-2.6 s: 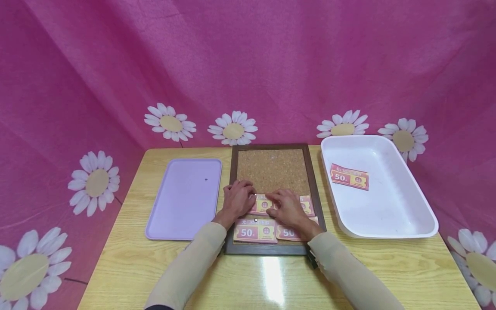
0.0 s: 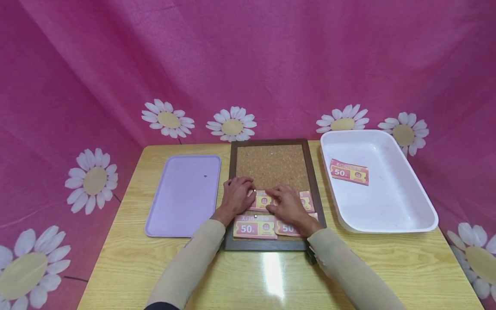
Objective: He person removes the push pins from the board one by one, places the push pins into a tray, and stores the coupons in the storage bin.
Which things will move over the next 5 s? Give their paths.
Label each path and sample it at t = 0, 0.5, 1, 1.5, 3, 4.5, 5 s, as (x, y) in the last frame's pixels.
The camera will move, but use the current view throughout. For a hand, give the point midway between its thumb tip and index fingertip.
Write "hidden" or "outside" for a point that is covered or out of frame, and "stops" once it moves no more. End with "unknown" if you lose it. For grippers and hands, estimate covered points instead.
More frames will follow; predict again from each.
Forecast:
pink and yellow coupon: (257, 200) (257, 200) (257, 200) (257, 200) (257, 200) (260, 190) (268, 182)
small metal push pin: (254, 191) (255, 191) (254, 191) (254, 191) (254, 189) (249, 186) (243, 185)
left hand: (258, 189) (257, 189) (257, 189) (257, 189) (257, 188) (251, 186) (245, 184)
right hand: (268, 196) (268, 196) (268, 196) (268, 196) (268, 196) (273, 185) (281, 177)

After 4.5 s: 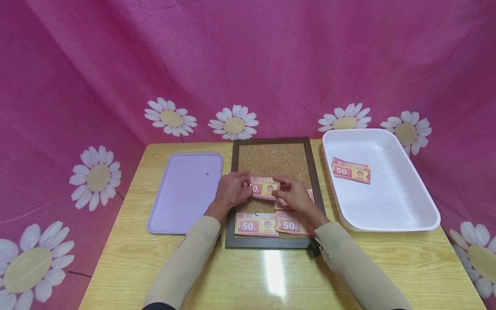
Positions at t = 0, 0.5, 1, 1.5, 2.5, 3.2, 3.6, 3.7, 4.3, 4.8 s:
pink and yellow coupon: (262, 188) (269, 180) (282, 174) (290, 172) (320, 169) (330, 169) (341, 167) (343, 167) (351, 165) (355, 164)
small metal push pin: (250, 184) (244, 183) (239, 182) (234, 180) (219, 181) (216, 183) (214, 185) (213, 185) (210, 187) (208, 189)
left hand: (253, 184) (247, 182) (241, 181) (237, 181) (223, 180) (220, 181) (217, 183) (217, 184) (214, 186) (213, 188)
right hand: (274, 183) (283, 175) (296, 169) (305, 168) (335, 162) (345, 162) (355, 161) (358, 160) (367, 159) (370, 158)

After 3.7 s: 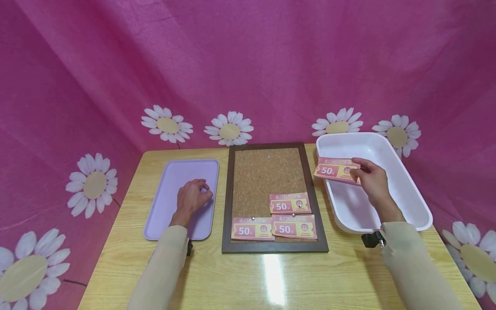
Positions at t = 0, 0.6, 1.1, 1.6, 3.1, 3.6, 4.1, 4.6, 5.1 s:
pink and yellow coupon: (337, 171) (344, 168) (347, 166) (349, 169) (343, 172) stops
left hand: (213, 189) (210, 192) (210, 194) (209, 194) (209, 195) (209, 195) (209, 195) (210, 187) (213, 174)
right hand: (351, 163) (360, 161) (363, 160) (364, 162) (354, 169) (353, 174) (352, 177) (351, 170) (348, 161)

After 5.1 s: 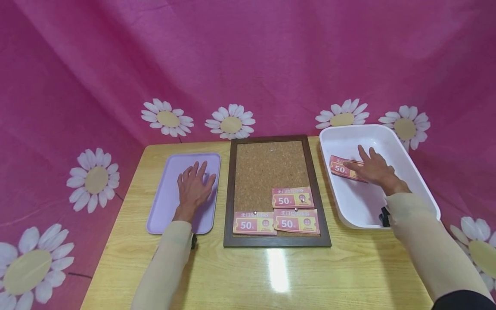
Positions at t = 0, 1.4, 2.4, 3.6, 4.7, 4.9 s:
left hand: (215, 168) (237, 170) (247, 170) (253, 174) (253, 178) (254, 178)
right hand: (352, 154) (334, 160) (324, 165) (308, 174) (299, 183) (298, 184)

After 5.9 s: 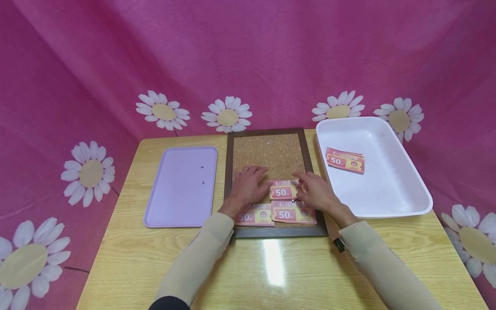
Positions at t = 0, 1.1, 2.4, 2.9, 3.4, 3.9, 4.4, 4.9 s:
left hand: (272, 174) (294, 186) (298, 188) (294, 185) (291, 183) (291, 182) (290, 180) (286, 177)

